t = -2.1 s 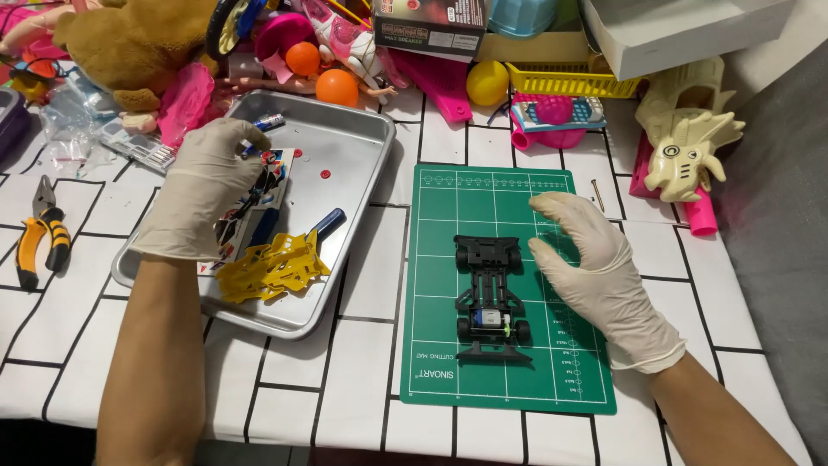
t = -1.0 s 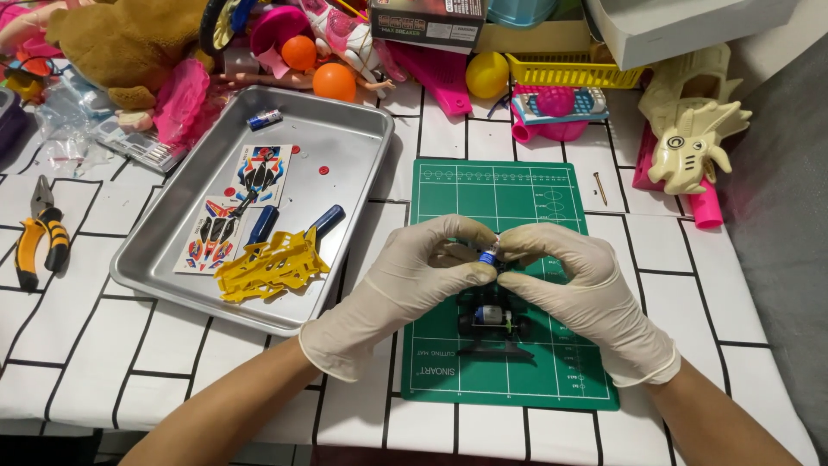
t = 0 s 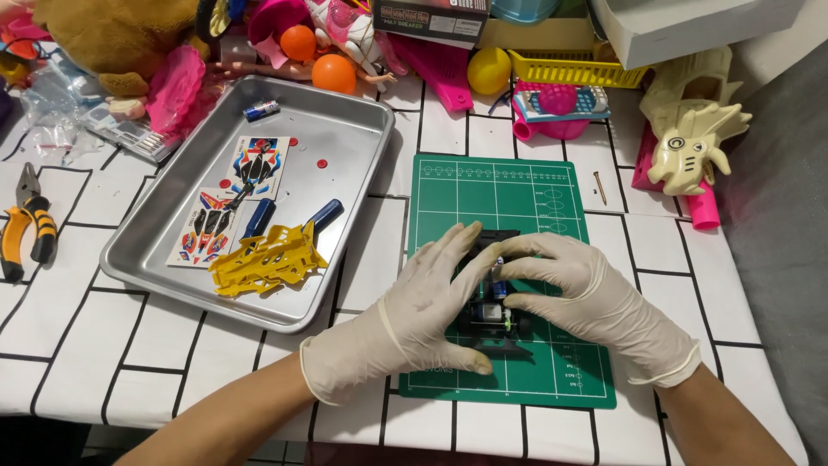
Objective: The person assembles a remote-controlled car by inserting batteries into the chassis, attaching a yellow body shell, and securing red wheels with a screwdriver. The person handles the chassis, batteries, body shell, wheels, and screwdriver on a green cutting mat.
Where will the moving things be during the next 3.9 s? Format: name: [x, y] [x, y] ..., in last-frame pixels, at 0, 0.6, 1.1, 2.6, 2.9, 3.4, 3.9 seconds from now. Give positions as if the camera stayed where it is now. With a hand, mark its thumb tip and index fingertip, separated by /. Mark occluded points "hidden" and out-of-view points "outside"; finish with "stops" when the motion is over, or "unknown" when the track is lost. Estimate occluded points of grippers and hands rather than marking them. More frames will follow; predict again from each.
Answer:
blue and white AA battery: [261, 110] [261, 110] [261, 110] hidden [271, 106] [271, 103] [440, 181]
left hand: [496, 377]/[502, 242] [490, 363]/[496, 238] [490, 365]/[494, 239] [315, 115]/[337, 105] [256, 97]/[268, 98] [257, 102]/[270, 97] [438, 192]/[455, 163]
right hand: [500, 296]/[496, 274] [502, 298]/[502, 278] [497, 283]/[496, 277] stops

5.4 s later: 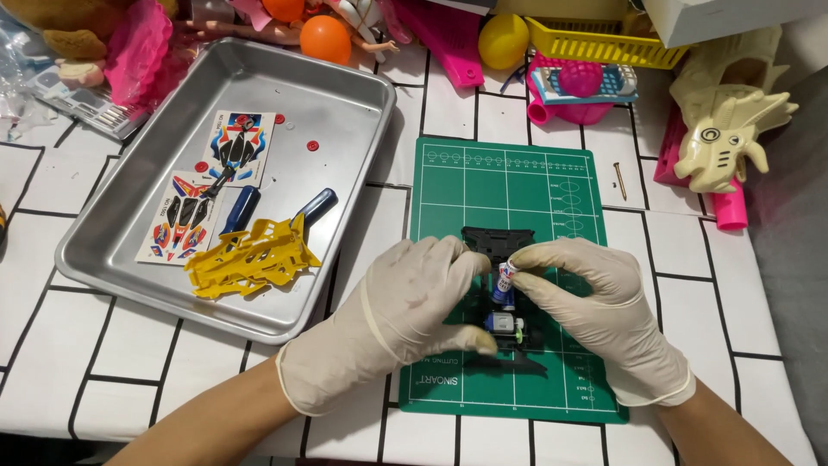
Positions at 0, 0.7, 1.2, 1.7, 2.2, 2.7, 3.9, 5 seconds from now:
blue and white AA battery: [503, 281] [495, 286] [492, 285] [520, 264] [493, 272] [488, 279] stops
left hand: [494, 348]/[489, 266] [471, 401]/[486, 258] [473, 398]/[481, 249] [479, 399]/[475, 246] [472, 391]/[483, 247] [472, 387]/[487, 249] [471, 383]/[489, 249] [494, 297]/[456, 209]
right hand: [517, 271]/[514, 261] [503, 279]/[505, 264] [502, 274]/[499, 262] [532, 259]/[536, 248] [500, 286]/[501, 276] [494, 298]/[491, 293] [505, 294]/[487, 295] [522, 264]/[527, 220]

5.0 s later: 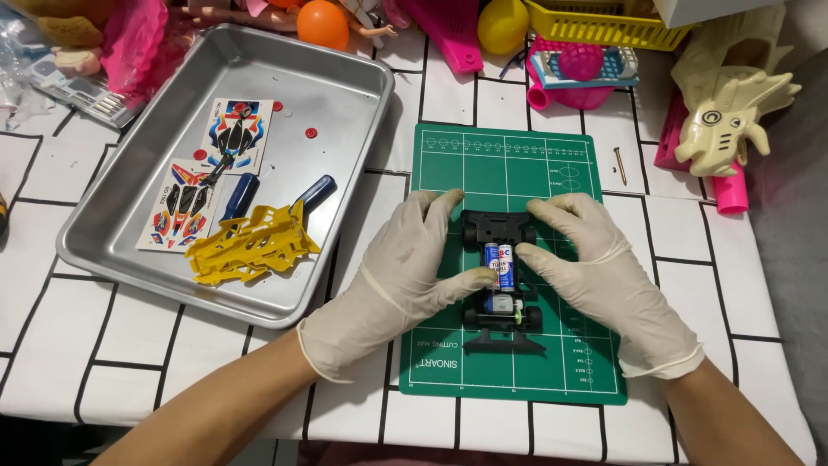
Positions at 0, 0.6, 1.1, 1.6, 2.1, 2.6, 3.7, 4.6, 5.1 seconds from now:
blue and white AA battery: [506, 267] [515, 280] [531, 288] [526, 285] [527, 288] [524, 287] [518, 282] [522, 291] [522, 288]
left hand: [495, 281]/[457, 194] [504, 291]/[473, 214] [524, 306]/[487, 198] [529, 305]/[494, 210] [532, 301]/[510, 248] [530, 300]/[509, 252] [532, 295]/[510, 253] [538, 311]/[518, 266] [535, 309]/[516, 268]
right hand: [522, 248]/[527, 205] [520, 254]/[526, 216] [516, 276]/[540, 228] [499, 277]/[513, 225] [522, 239]/[515, 212] [523, 246]/[517, 212] [513, 248]/[516, 210] [497, 256]/[517, 223] [514, 239]/[517, 215]

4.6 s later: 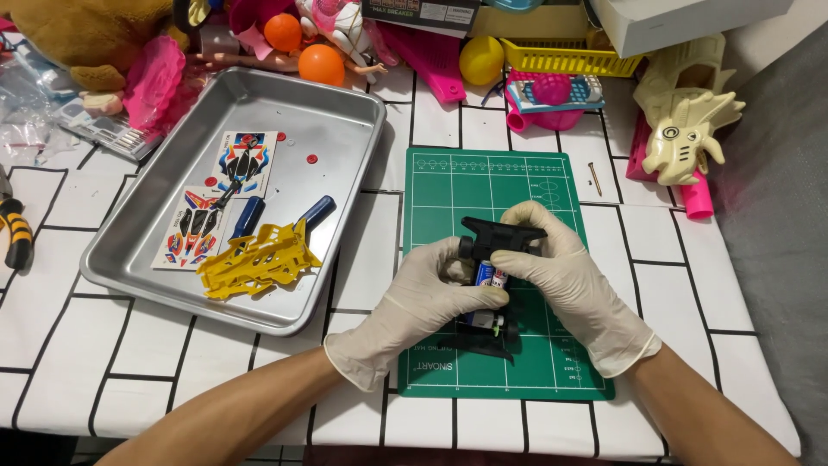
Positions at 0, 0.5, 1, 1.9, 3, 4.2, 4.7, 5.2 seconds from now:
black toy car chassis: [489, 289] [489, 288] [488, 287] [473, 255] [468, 250] [480, 244] [493, 266] [492, 269]
blue and white AA battery: [498, 280] [498, 277] [495, 277] [480, 245] [472, 241] [487, 241] [501, 265] [500, 266]
blue and white AA battery: [483, 277] [483, 276] [480, 276] [464, 248] [456, 243] [472, 241] [485, 262] [486, 265]
left hand: [520, 306]/[502, 269] [518, 306]/[500, 271] [517, 298]/[498, 263] [494, 261]/[469, 232] [489, 256]/[465, 224] [501, 284]/[477, 225] [510, 298]/[492, 276] [507, 296]/[487, 278]
right hand: [483, 260]/[500, 231] [496, 244]/[499, 223] [487, 257]/[495, 214] [450, 322]/[460, 238] [449, 323]/[450, 225] [483, 250]/[478, 226] [501, 238]/[506, 210] [497, 236]/[504, 218]

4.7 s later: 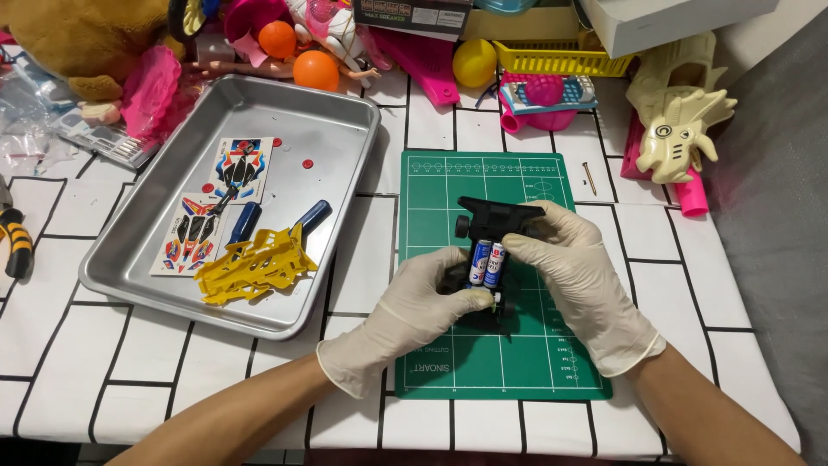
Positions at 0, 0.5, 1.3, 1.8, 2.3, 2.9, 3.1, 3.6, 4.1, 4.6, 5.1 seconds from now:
left hand: [503, 298]/[486, 277] [501, 296]/[481, 279] [500, 301]/[480, 282] [507, 302]/[482, 285] [499, 303]/[483, 283] [493, 265]/[496, 260] [496, 284]/[490, 260] [492, 299]/[487, 262] [501, 303]/[495, 264] stops
right hand: [493, 238]/[498, 211] [489, 237]/[496, 219] [489, 235]/[494, 216] [487, 245]/[498, 226] [483, 244]/[498, 231] [486, 233]/[487, 204] [490, 236]/[491, 208] [474, 248]/[478, 204] [462, 267]/[481, 203] [463, 269]/[491, 193] [462, 271]/[488, 194]

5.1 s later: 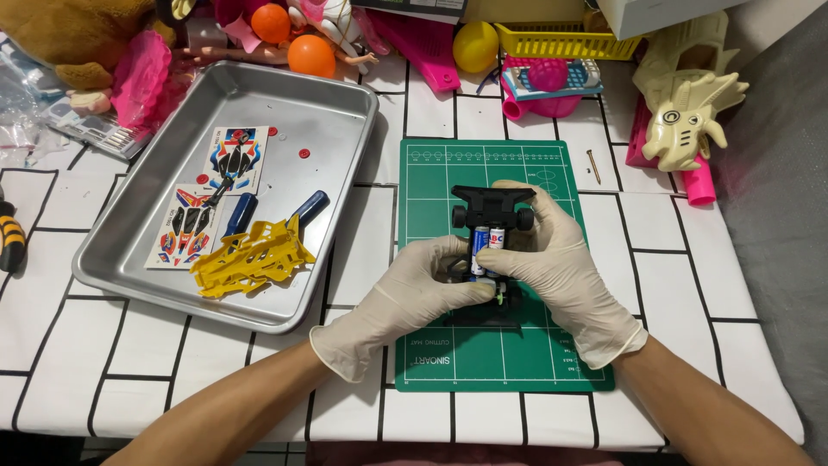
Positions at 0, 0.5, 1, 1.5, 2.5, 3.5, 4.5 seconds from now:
blue and white AA battery: [497, 243] [495, 243] [495, 244] [497, 244] [493, 249] [493, 264] [486, 243]
left hand: [499, 298]/[494, 258] [500, 297]/[494, 259] [499, 297]/[493, 258] [503, 297]/[496, 259] [501, 288]/[485, 276] [509, 294]/[491, 283] [491, 260]/[493, 235]
right hand: [464, 262]/[491, 183] [465, 262]/[490, 186] [465, 261]/[489, 186] [464, 260]/[489, 189] [463, 271]/[488, 189] [488, 230]/[486, 183] [490, 237]/[488, 218]

